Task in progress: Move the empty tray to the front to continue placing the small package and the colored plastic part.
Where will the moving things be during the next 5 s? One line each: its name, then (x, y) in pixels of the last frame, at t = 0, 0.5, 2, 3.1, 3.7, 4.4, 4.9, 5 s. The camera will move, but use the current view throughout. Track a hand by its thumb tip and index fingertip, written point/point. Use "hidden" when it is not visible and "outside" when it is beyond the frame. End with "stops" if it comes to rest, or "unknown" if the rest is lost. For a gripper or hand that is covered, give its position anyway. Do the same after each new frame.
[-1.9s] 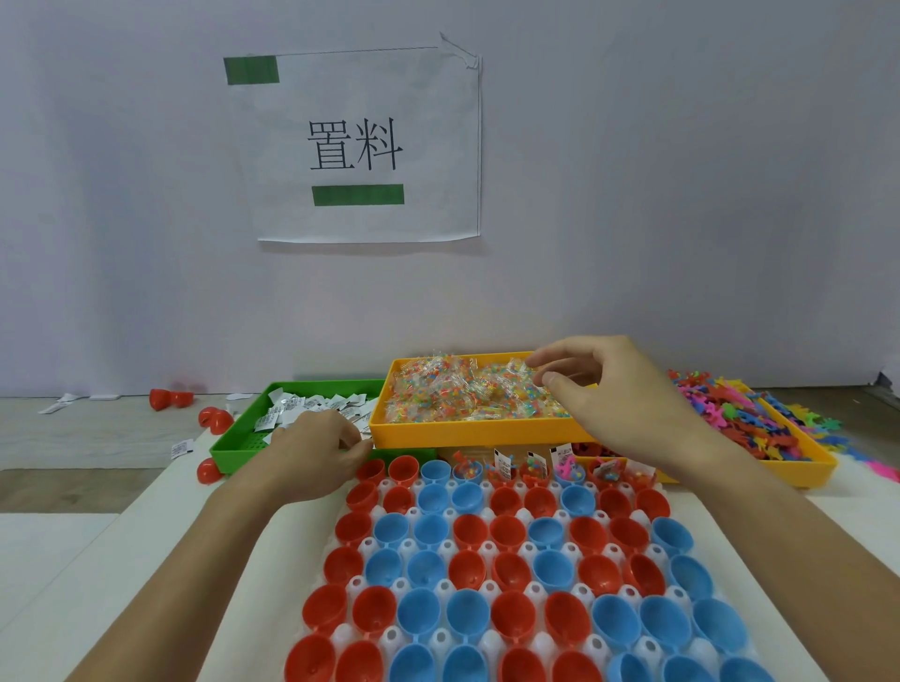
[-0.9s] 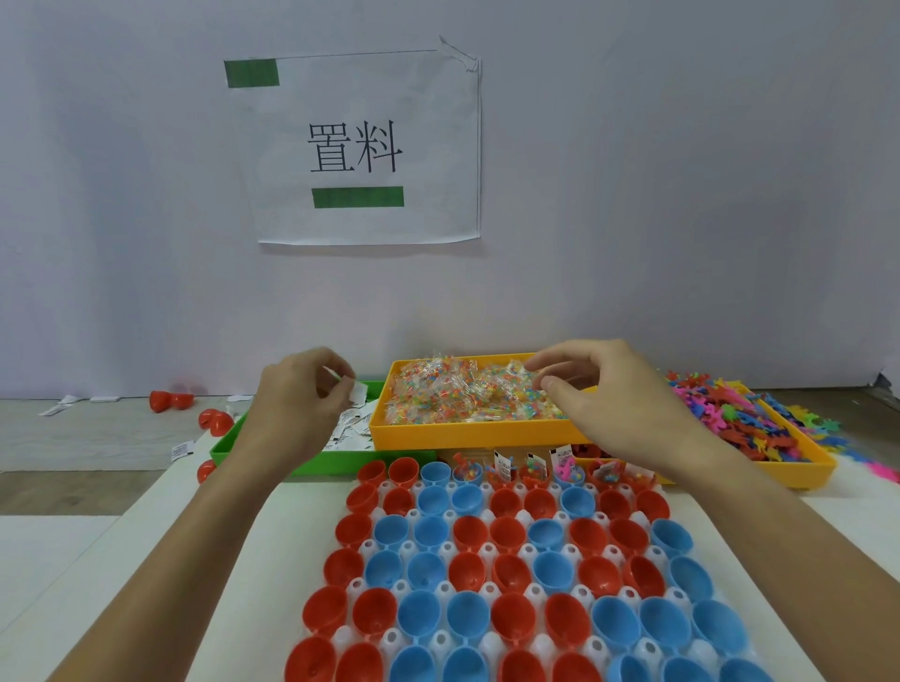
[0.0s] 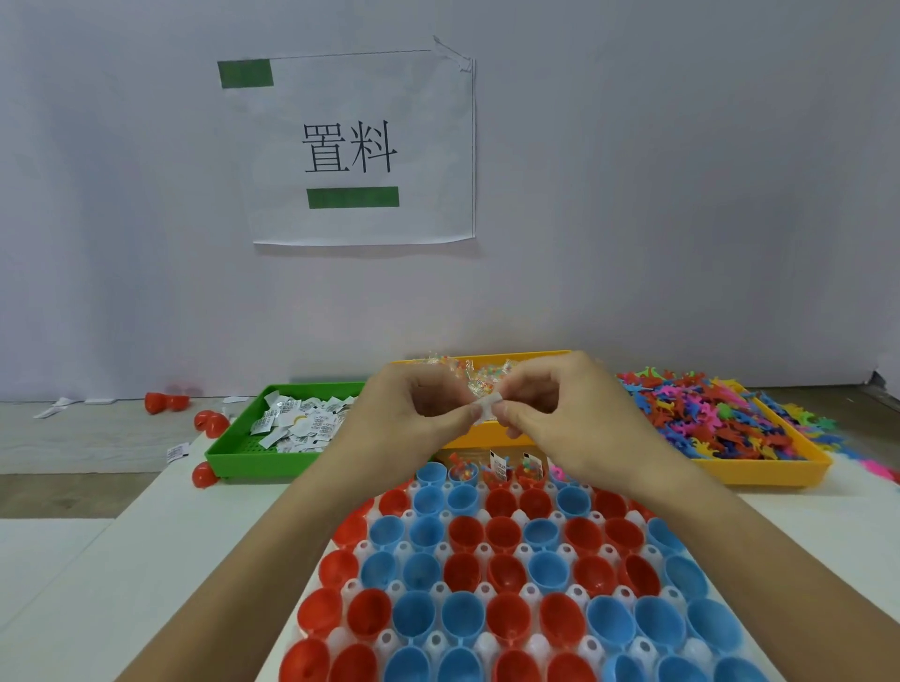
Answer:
small white paper packet: (487, 406) (459, 437) (464, 466) stops
left hand: (482, 406)/(478, 413) (451, 428)/(462, 424) (457, 457)/(472, 460) (454, 447)/(462, 461) (457, 452)/(463, 461) (452, 442)/(472, 446) (451, 428)/(471, 428) (450, 420)/(469, 422)
right hand: (491, 400)/(488, 408) (492, 405)/(478, 401) (505, 398)/(487, 401) (508, 394)/(488, 396) (509, 394)/(491, 397) (680, 404)/(668, 391) (706, 419)/(685, 412) (709, 409)/(682, 404)

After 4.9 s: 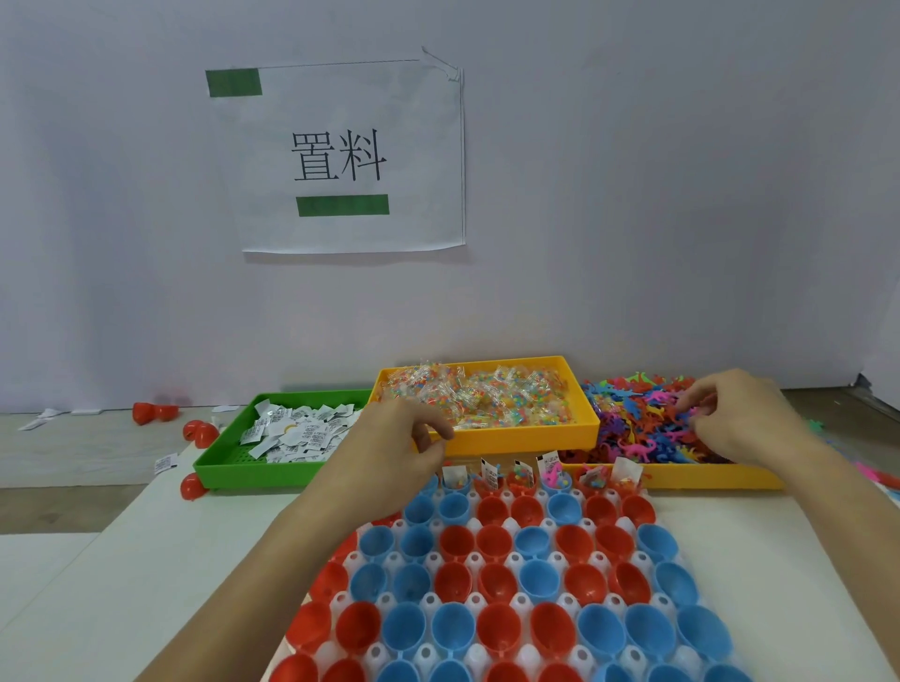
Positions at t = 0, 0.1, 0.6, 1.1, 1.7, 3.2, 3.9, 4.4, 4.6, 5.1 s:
small red plastic toy: hidden hidden (641, 376) (493, 419) (459, 422) hidden (424, 482) stops
left hand: (441, 436)/(461, 436) (440, 428)/(459, 430) (457, 413)/(475, 416) (489, 409)/(493, 403) (459, 412)/(463, 408) (438, 425)/(448, 425) (472, 385)/(474, 388) (462, 387)/(470, 389) (454, 381)/(466, 382) (469, 402)/(478, 414)
right hand: (695, 424)/(674, 417) (697, 414)/(671, 409) (638, 355)/(638, 340) (492, 401)/(482, 381) (490, 401)/(483, 386) (514, 390)/(499, 386) (519, 387)/(504, 387) (522, 395)/(506, 395) (520, 399)/(505, 401) (484, 397)/(474, 384)

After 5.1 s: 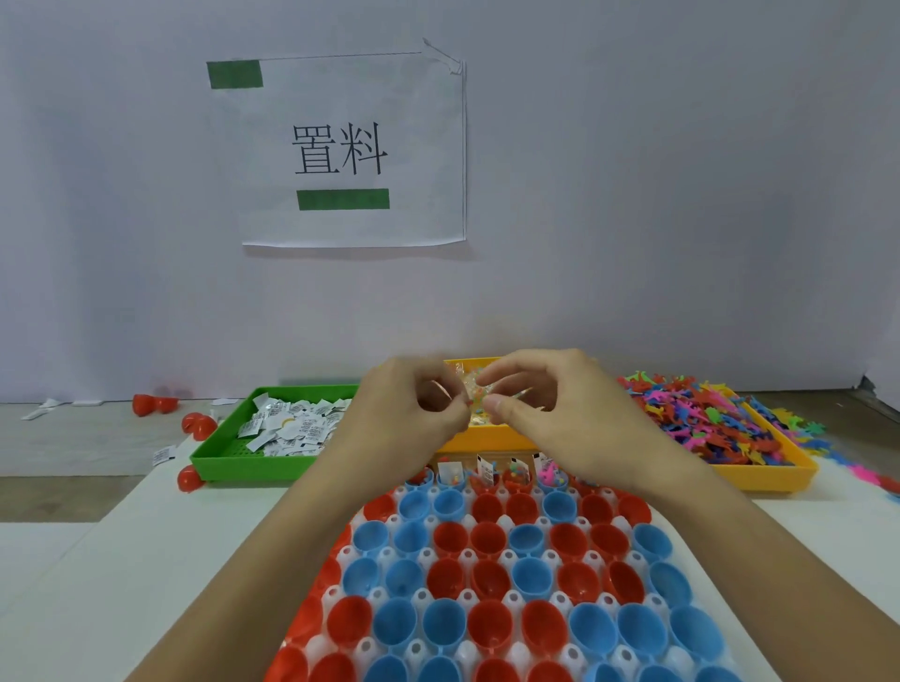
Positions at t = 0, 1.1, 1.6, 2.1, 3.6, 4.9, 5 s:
small clear bag of colored pieces: (472, 395) (484, 388) (479, 387) (417, 452) (419, 474) stops
left hand: (465, 398)/(474, 410) (466, 385)/(470, 388) (475, 388)/(469, 380) (412, 436)/(419, 439) (360, 386)/(358, 397) (335, 427)/(318, 459) (331, 426)/(317, 457)
right hand: (479, 393)/(470, 380) (492, 371)/(489, 376) (486, 379)/(484, 382) (507, 371)/(498, 373) (516, 361)/(503, 356) (514, 360)/(501, 344) (514, 360)/(501, 342)

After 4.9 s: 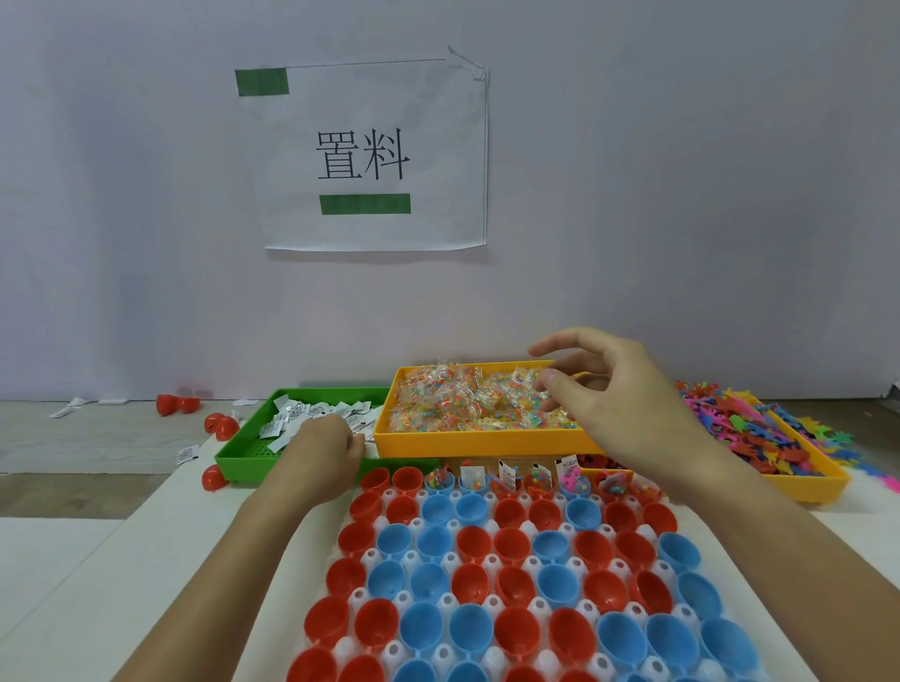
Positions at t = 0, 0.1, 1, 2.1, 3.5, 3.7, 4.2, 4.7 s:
small white paper packet: hidden hidden (377, 385) (443, 474) (441, 482) stops
small pink plastic toy: hidden hidden hidden hidden (643, 457) (642, 414) (504, 405) (427, 429)
left hand: (356, 430)/(339, 461) (352, 429)/(338, 459) (375, 366)/(379, 367) (450, 462)/(447, 465) (479, 450)/(449, 445) (481, 406)/(460, 419) (503, 405)/(501, 402) (427, 422)/(431, 426)
right hand: (539, 366)/(527, 349) (539, 366)/(527, 347) (526, 379)/(513, 371) (527, 377)/(516, 367) (643, 458)/(637, 454) (635, 417)/(637, 416) (504, 409)/(500, 397) (527, 376)/(517, 369)

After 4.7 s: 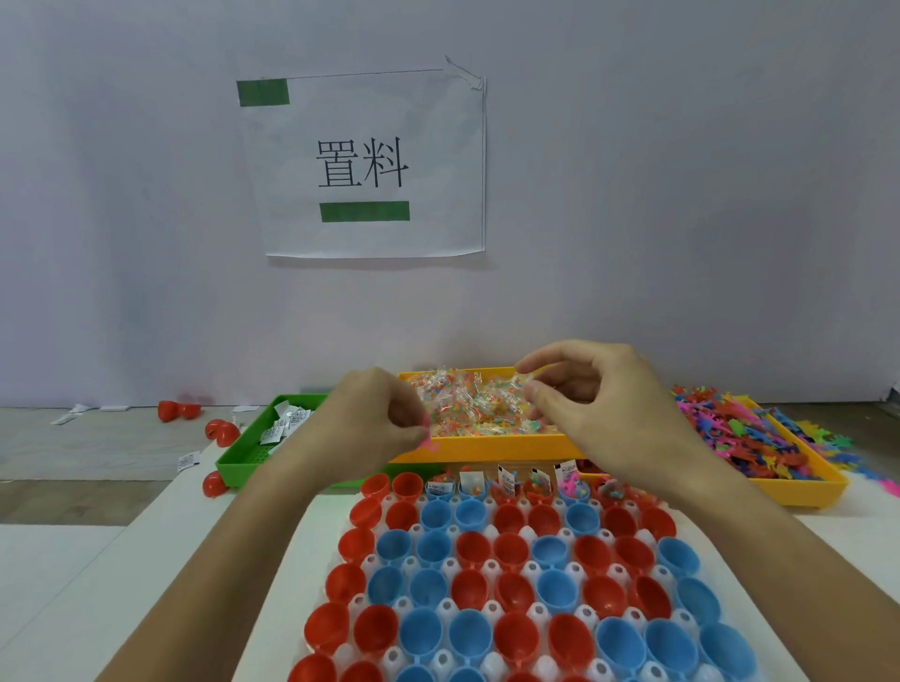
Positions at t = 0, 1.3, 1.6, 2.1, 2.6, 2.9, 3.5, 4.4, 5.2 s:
small pink plastic toy: (426, 435) hidden (409, 486) stops
small clear bag of colored pieces: hidden hidden hidden (496, 390) (534, 373) (511, 393) (503, 400) (417, 436) (413, 464)
left hand: (427, 428)/(430, 432) (448, 421)/(426, 465) (442, 402)/(439, 409) (506, 395)/(492, 370) (446, 395)/(449, 372) (497, 389)/(504, 371) (496, 398)/(501, 401) (420, 429)/(424, 435) (424, 478)/(424, 478)
right hand: (525, 382)/(515, 375) (535, 385)/(517, 371) (531, 389)/(514, 378) (498, 394)/(498, 382) (534, 378)/(537, 376) (521, 396)/(516, 387) (507, 388)/(500, 391) (522, 382)/(508, 381) (534, 376)/(514, 379)

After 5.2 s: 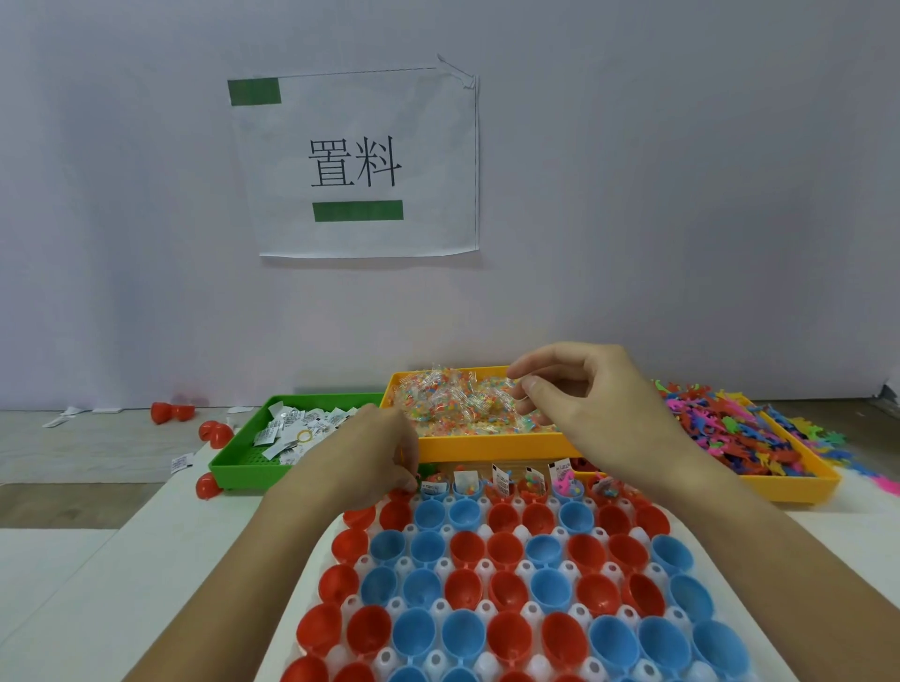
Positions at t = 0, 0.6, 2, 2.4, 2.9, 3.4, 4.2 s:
small clear bag of colored pieces: (406, 464) (404, 483) (404, 483) (404, 483) (404, 483) (404, 483) hidden
small white paper packet: hidden hidden (350, 390) (484, 376) (498, 399) (413, 419) (399, 466)
left hand: (418, 477)/(418, 478) (415, 411)/(393, 430) (357, 381)/(356, 384) (489, 370)/(486, 371) (494, 405)/(495, 408) (405, 401)/(415, 407) (402, 444)/(416, 449)
right hand: (527, 375)/(506, 377) (531, 368)/(512, 367) (525, 377)/(506, 376) (489, 391)/(478, 382) (506, 378)/(496, 378) (525, 367)/(512, 367) (523, 372)/(509, 369)

